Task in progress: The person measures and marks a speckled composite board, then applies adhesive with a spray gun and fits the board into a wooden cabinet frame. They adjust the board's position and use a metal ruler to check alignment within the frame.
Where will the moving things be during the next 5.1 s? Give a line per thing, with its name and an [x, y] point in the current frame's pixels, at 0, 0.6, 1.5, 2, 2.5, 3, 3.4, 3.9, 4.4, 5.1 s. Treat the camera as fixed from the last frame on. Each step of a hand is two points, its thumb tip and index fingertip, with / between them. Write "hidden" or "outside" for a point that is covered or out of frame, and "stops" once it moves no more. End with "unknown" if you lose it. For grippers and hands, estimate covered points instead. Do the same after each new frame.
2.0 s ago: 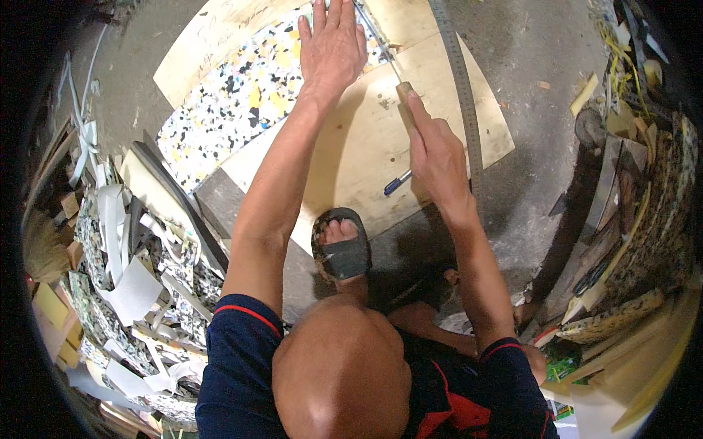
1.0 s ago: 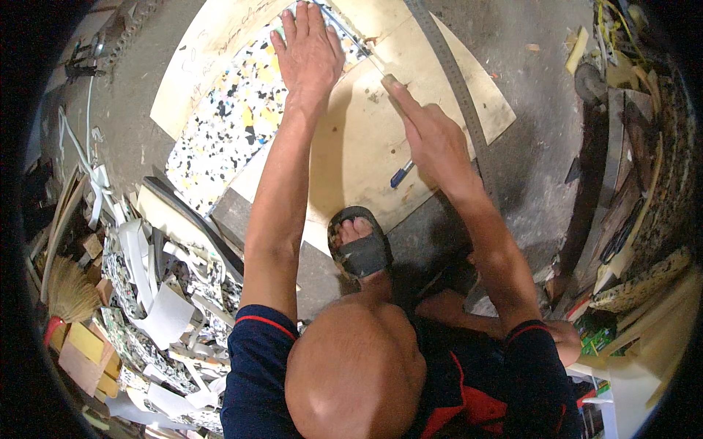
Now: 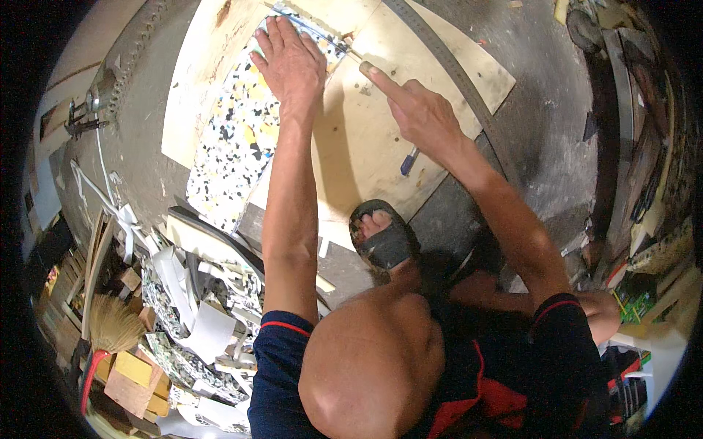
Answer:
speckled foam board: [248, 121] [251, 120] [259, 108] [274, 111] [272, 114] [276, 112] [276, 112] [335, 86] [343, 97] [343, 97]
long knife with wooden handle: [354, 54] [425, 126] [486, 44] [490, 39] stops
long metal ruler: [464, 82] [464, 82] [464, 82] [464, 82] [410, 14] outside [173, 22] [212, 72] [281, 136] [288, 130]
blue marker pen: [411, 159] [411, 159] [411, 159] [411, 159] [496, 138] outside outside [471, 16] [517, 44] [470, 25]
left hand: [305, 35]/[280, 17] [303, 35]/[281, 18] [248, 86]/[212, 93] [244, 94]/[225, 103] [258, 95]/[241, 109] outside [153, 10]/[194, 4] [178, 169]/[191, 193] [209, 245]/[207, 261] [219, 223]/[216, 236]
right hand: [397, 102]/[375, 70] [470, 187]/[463, 158] [506, 106]/[519, 83] [422, 158]/[408, 143] [497, 149]/[509, 130] outside outside/[458, 11] [445, 40]/[464, 41] [496, 50]/[500, 45] [477, 57]/[472, 38]

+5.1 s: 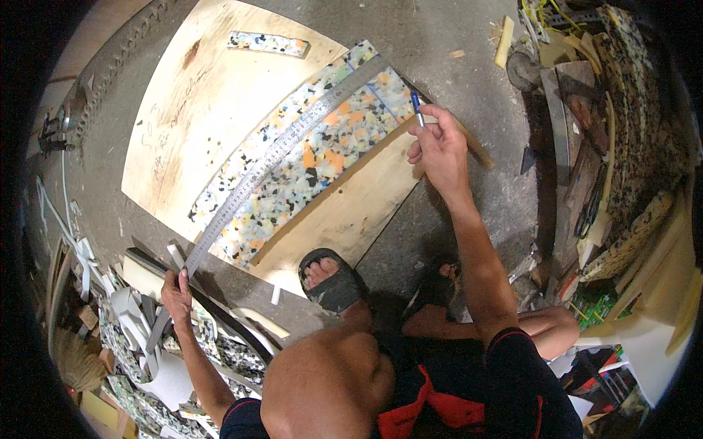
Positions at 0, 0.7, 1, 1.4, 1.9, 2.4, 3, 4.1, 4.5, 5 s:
long metal ruler: [248, 184] [207, 231] [207, 231] [207, 231] [248, 185] [244, 180] [244, 179] [220, 215] stops
blue marker pen: [418, 112] [230, 269] [196, 288] [431, 81] [308, 124] [309, 114] [305, 115] [181, 221] stops
blue pen cap: hidden [316, 244] [316, 245] [272, 287] [172, 261] [167, 255] [169, 254] [176, 239] stops
left hand: [181, 270]/[177, 282] [317, 259]/[301, 248] [303, 262]/[303, 268] [265, 296]/[272, 304] [189, 256]/[178, 266] [185, 248]/[174, 262] [188, 247]/[176, 258] [201, 238]/[185, 254] stops
right hand: [420, 129]/[417, 111] [312, 228]/[306, 228] [292, 239]/[294, 237] [427, 55]/[418, 57] [317, 129]/[307, 111] [310, 127]/[304, 106] [310, 128]/[302, 105] [213, 199]/[216, 196] stops

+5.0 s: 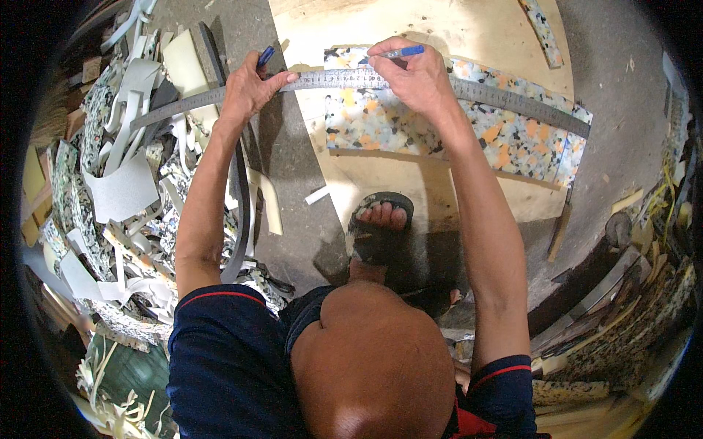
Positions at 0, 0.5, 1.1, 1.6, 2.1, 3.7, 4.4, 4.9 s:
long metal ruler: [349, 79] [360, 83] [392, 132] [433, 153] [385, 148] [364, 141] [460, 119] [653, 186]
blue marker pen: [395, 54] [466, 69] [549, 218] [563, 192] [573, 195] [394, 125] [540, 249] [596, 282]
blue pen cap: [266, 56] [254, 63] [251, 114] [253, 114] [266, 114] [269, 113] [321, 109] [288, 88]
left hand: [298, 79]/[262, 76] [287, 81]/[252, 77] [276, 125]/[250, 123] [276, 126]/[252, 122] [291, 133]/[259, 128] [298, 134]/[263, 127] [338, 96]/[326, 76] [480, 107]/[479, 75]
right hand: [373, 59]/[372, 59] [443, 65]/[438, 50] [546, 208]/[565, 203] [560, 181]/[576, 177] [568, 181]/[584, 170] [374, 132]/[372, 126] [518, 221]/[542, 201] [593, 245]/[608, 251]

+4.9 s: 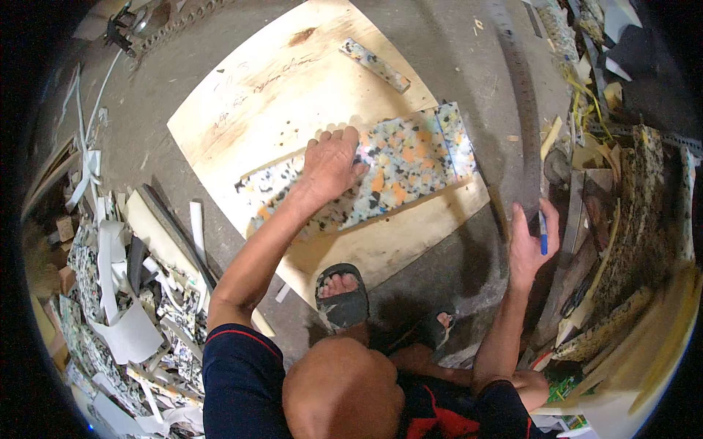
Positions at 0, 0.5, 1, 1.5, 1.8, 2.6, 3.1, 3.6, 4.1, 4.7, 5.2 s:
speckled foam board: [368, 170] [256, 142] [279, 167] [294, 176] [288, 180] stops
long metal ruler: [527, 115] [476, 107] [371, 134] [345, 152] [358, 161] [360, 155] stops
blue marker pen: [543, 230] [516, 226] [441, 231] [423, 233] [432, 223] [435, 214] [435, 211] [438, 197] [334, 107] [356, 126] [419, 162]
blue pen cap: [215, 227] [207, 220] [243, 188] [281, 159] [304, 143] hidden hidden hidden hidden hidden hidden
left hand: [362, 165]/[347, 141] [224, 194]/[220, 193] [275, 147]/[241, 147] [298, 160]/[266, 155] [345, 157]/[291, 121] [351, 157]/[293, 119] [353, 155]/[300, 130] [353, 154]/[299, 126] unknown
right hand: [517, 205]/[536, 198] [487, 210]/[507, 199] [419, 228]/[432, 214] [405, 232]/[415, 219] [413, 224]/[425, 210] [416, 216]/[430, 200] [415, 215]/[428, 198] [421, 198]/[431, 175] [328, 112]/[327, 100] [355, 130]/[350, 122] [409, 166]/[406, 150]

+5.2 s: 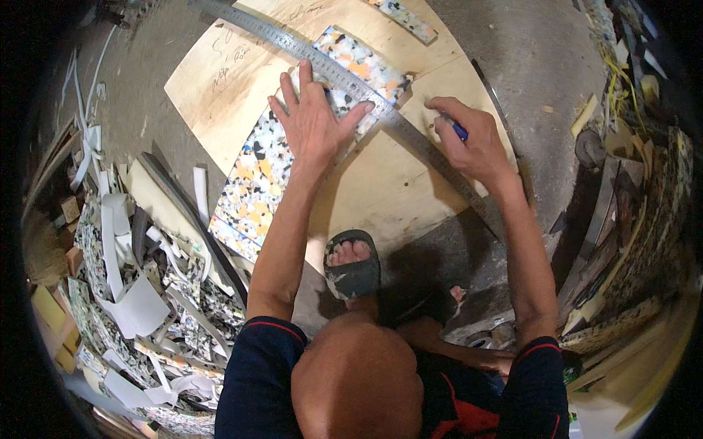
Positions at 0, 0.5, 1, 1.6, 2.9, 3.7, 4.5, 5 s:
speckled foam board: [294, 140] [304, 156] [319, 160] [319, 160] [291, 142] [268, 134] [272, 142] hidden
long knife with wooden handle: [505, 126] [505, 126] [505, 126] [505, 126] [523, 135] [391, 141] [378, 141] [378, 142]
long metal ruler: [379, 106] [391, 86] [445, 112] stops
blue marker pen: [450, 124] [466, 154] [487, 175] [444, 160] [437, 186] stops
blue pen cap: hidden [301, 108] [356, 158] [392, 167] [414, 217] hidden hidden hidden
left hand: [369, 110]/[307, 76] [335, 118]/[303, 110] [362, 163]/[360, 147] [391, 176]/[394, 156] [291, 110]/[265, 113] [337, 86]/[320, 59] [338, 85]/[322, 54] unknown
right hand: [435, 127]/[433, 109] [444, 167]/[454, 147] [473, 177]/[480, 153] [445, 155]/[436, 149] [534, 187]/[551, 167] [419, 204]/[426, 167] [414, 198]/[408, 163] [415, 198]/[407, 162]

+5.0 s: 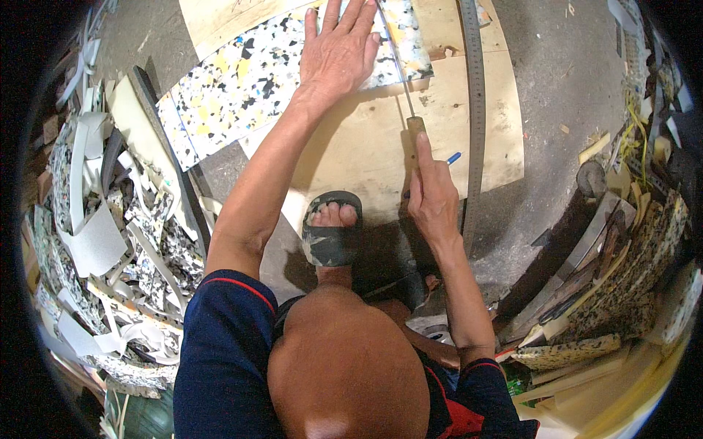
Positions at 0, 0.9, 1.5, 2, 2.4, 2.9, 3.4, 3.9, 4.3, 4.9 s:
speckled foam board: hidden hidden [288, 71] [287, 70] [287, 69] [289, 67] [293, 64] [297, 60] stops
long knife with wooden handle: [410, 101] [406, 95] [404, 93] [403, 95] [396, 65] [394, 65] [397, 86] [401, 123] [395, 103] [399, 161]
right hand: [419, 173]/[424, 134] [415, 166]/[420, 125] [414, 165]/[420, 125] [413, 169]/[419, 127] [406, 143]/[412, 98] [405, 144]/[409, 100] [408, 161]/[412, 118] [413, 194]/[419, 160] [407, 182]/[409, 144] [415, 243]/[417, 216]

